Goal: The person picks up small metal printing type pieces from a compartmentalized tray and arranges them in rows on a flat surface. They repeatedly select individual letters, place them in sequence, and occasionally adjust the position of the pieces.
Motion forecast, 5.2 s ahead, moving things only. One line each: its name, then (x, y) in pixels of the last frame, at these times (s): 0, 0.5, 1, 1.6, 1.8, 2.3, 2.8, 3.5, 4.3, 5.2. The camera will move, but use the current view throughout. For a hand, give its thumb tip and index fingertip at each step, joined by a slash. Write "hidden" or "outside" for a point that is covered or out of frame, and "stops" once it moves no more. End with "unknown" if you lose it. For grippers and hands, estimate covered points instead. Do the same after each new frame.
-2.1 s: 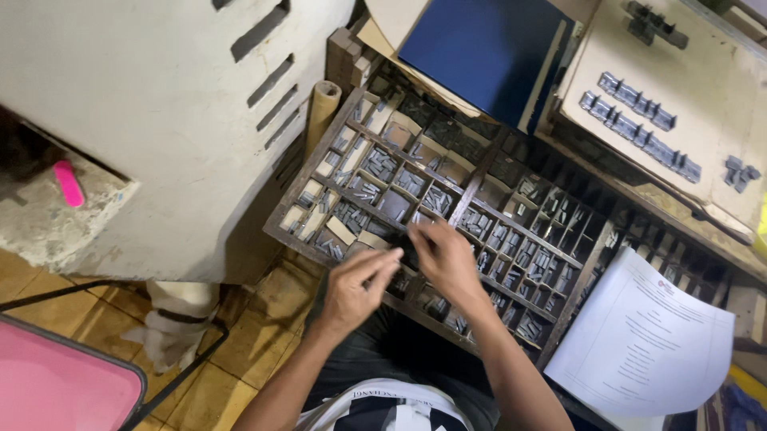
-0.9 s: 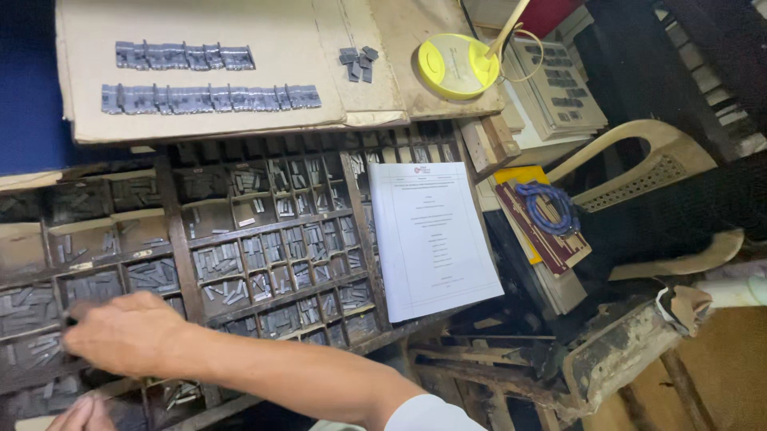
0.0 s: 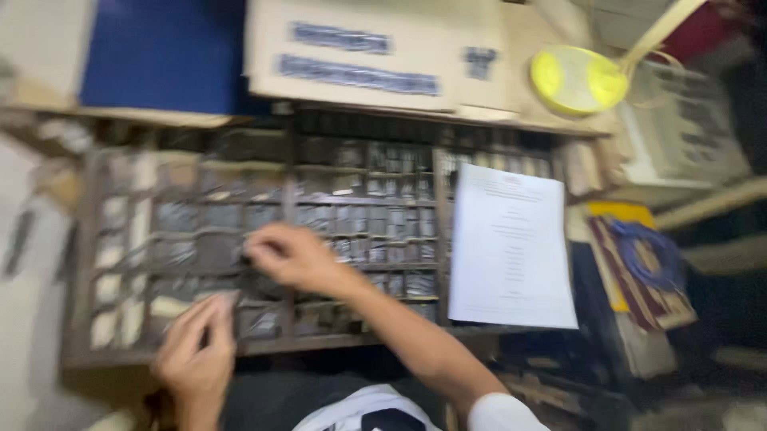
small bunch of metal type pieces: hidden (315, 282) (319, 290) (311, 311) (261, 301) (276, 286) (296, 284) (143, 348) (200, 332) (289, 309)
left hand: (217, 303)/(220, 302) (310, 292)/(312, 284) (312, 299)/(311, 290) (301, 325)/(301, 311) (263, 308)/(263, 297) (280, 290)/(279, 287) (300, 290)/(290, 273) (138, 346)/(136, 342) (202, 335)/(203, 330) (269, 325)/(273, 317)
right hand: (254, 254)/(249, 253) (336, 274)/(331, 261) (342, 283)/(335, 280) (325, 313)/(316, 314) (324, 300)/(318, 291) unknown

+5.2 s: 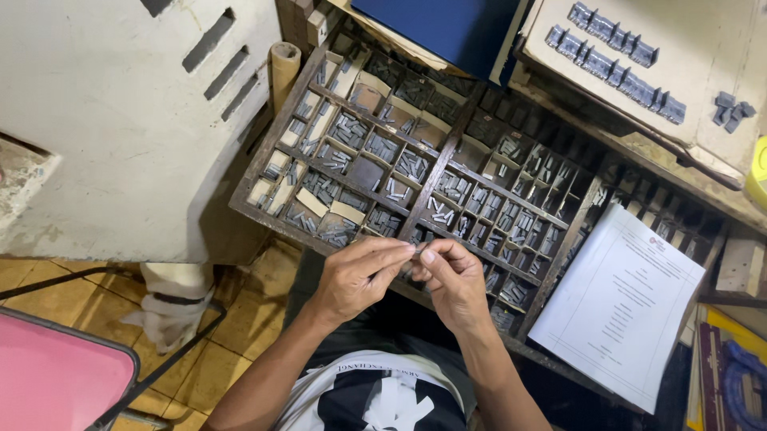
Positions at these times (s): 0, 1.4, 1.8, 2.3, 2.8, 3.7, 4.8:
stack of white printed pages: (617, 305) (617, 305) (617, 305) (617, 305) (617, 305) (609, 301) (577, 244)
small bunch of metal type pieces: (416, 250) (340, 211) (349, 203) (350, 195) (353, 205) (570, 304) (558, 255)
left hand: (406, 254)/(415, 248) (343, 218)/(347, 204) (346, 208)/(350, 199) (346, 201)/(351, 193) (349, 209)/(353, 201) (565, 314)/(574, 297) (555, 264)/(565, 244)
right hand: (427, 253)/(426, 251) (412, 184)/(401, 162) (401, 172)/(404, 168) (380, 159)/(386, 167) (573, 267)/(575, 268) (642, 347)/(646, 341) (658, 302)/(660, 284)

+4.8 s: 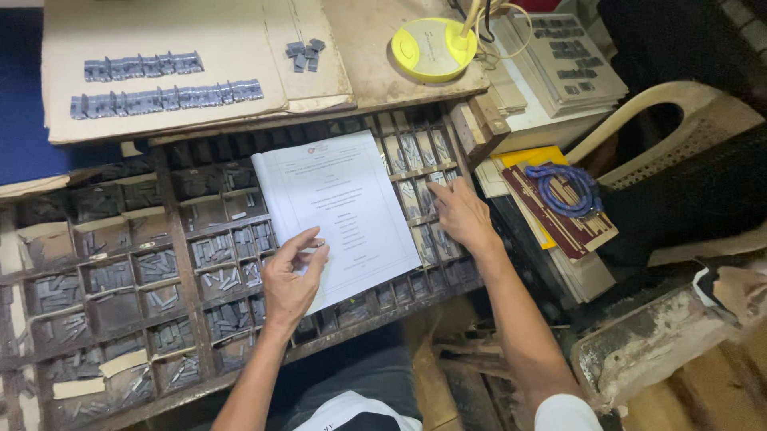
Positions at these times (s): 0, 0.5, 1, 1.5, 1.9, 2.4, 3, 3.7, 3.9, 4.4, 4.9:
small bunch of metal type pieces: (321, 241) (272, 281) (269, 308) (273, 308) (290, 301) (283, 308) (281, 309) (280, 334) (230, 362) (181, 378) (121, 397)
left hand: (326, 248)/(317, 228) (275, 292)/(267, 276) (267, 312)/(262, 300) (270, 314)/(266, 303) (290, 307)/(287, 296) (282, 312)/(280, 301) (282, 315)/(279, 303) (278, 342)/(277, 330) (231, 370)/(225, 356) (186, 379)/(180, 368) (128, 395)/(121, 390)
right hand: (436, 202)/(429, 187) (435, 204)/(430, 195) (425, 203)/(423, 190) (425, 205)/(421, 185) (428, 211)/(433, 207) (446, 213)/(436, 202) (450, 217)/(436, 200) (174, 288)/(182, 278) (112, 315)/(124, 306) (122, 309)/(129, 302) (116, 315)/(117, 315)

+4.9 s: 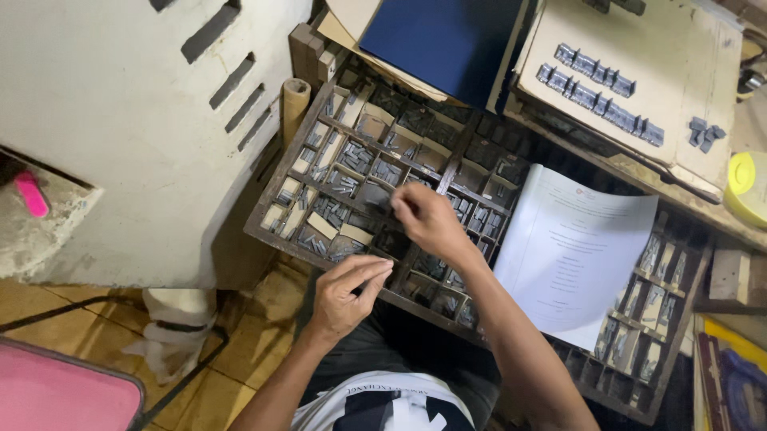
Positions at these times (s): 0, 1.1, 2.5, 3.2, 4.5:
stack of white printed pages: (578, 255) (578, 255) (577, 287) (625, 310) (638, 300)
small bunch of metal type pieces: (389, 268) (471, 276) (571, 287) (624, 313) (452, 285)
left hand: (391, 269)/(396, 264) (456, 282)/(479, 275) (567, 300)/(579, 279) (621, 323)/(631, 303) (448, 287)/(451, 282)
right hand: (394, 206)/(392, 205) (473, 275)/(463, 278) (614, 318)/(610, 319) (671, 351)/(664, 347) (512, 311)/(508, 308)

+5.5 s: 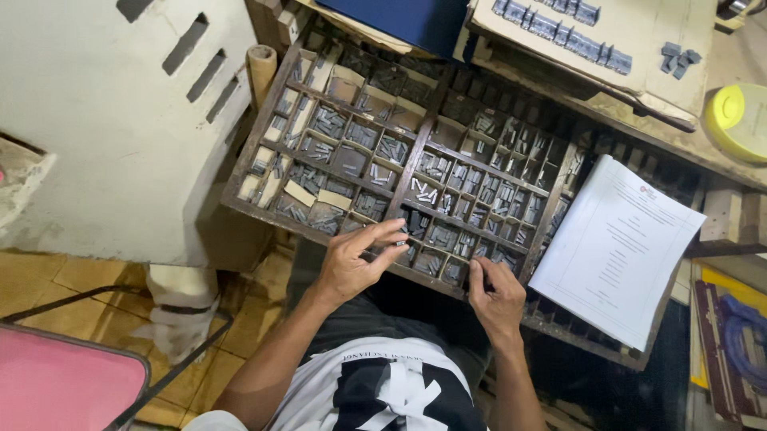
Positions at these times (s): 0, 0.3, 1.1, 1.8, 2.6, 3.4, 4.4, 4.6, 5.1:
small bunch of metal type pieces: (404, 237) (400, 239) (401, 243) (473, 250) (341, 220) (288, 189) (396, 223) (404, 222) (422, 228)
left hand: (406, 246)/(408, 223) (399, 244)/(405, 234) (399, 247)/(404, 242) (458, 255)/(472, 248) (340, 220)/(350, 212) (298, 196)/(298, 187) (393, 225)/(403, 203) (388, 232)/(406, 210) (403, 240)/(421, 215)
right hand: (474, 262)/(472, 260) (478, 260)/(475, 256) (490, 232)/(491, 226) (483, 261)/(494, 245) (311, 149)/(312, 145) (307, 148)/(307, 146) (411, 220)/(407, 216) (400, 229)/(402, 222) (417, 237)/(424, 240)

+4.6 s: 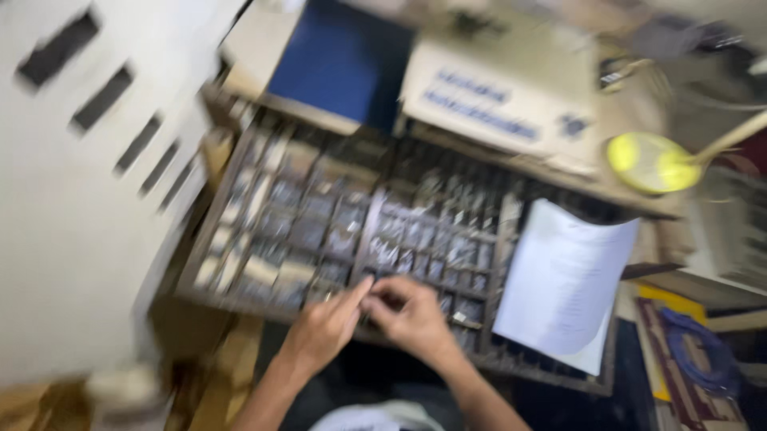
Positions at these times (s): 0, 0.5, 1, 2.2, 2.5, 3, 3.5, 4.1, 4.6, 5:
small bunch of metal type pieces: (368, 293) (385, 294) (532, 96) (510, 102) stops
flat grey metal spacer: hidden hidden hidden (585, 121) (583, 124) (518, 99) (508, 102) (510, 102) (559, 111) hidden
left hand: (354, 304)/(369, 280) (370, 307)/(383, 280) (365, 289)/(358, 255) (357, 281)/(357, 260) (358, 279)/(360, 263) (359, 279)/(360, 262) (354, 282)/(355, 270) (355, 283)/(357, 270) (362, 287)/(364, 278) (368, 295)/(351, 319)
right hand: (364, 300)/(366, 293) (382, 305)/(389, 308) (533, 108)/(538, 111) (595, 118)/(586, 114) (587, 124)/(586, 132) (521, 93)/(520, 97) (510, 115)/(499, 99) (507, 109)/(514, 92) (542, 153)/(547, 137) (414, 292)/(411, 288)

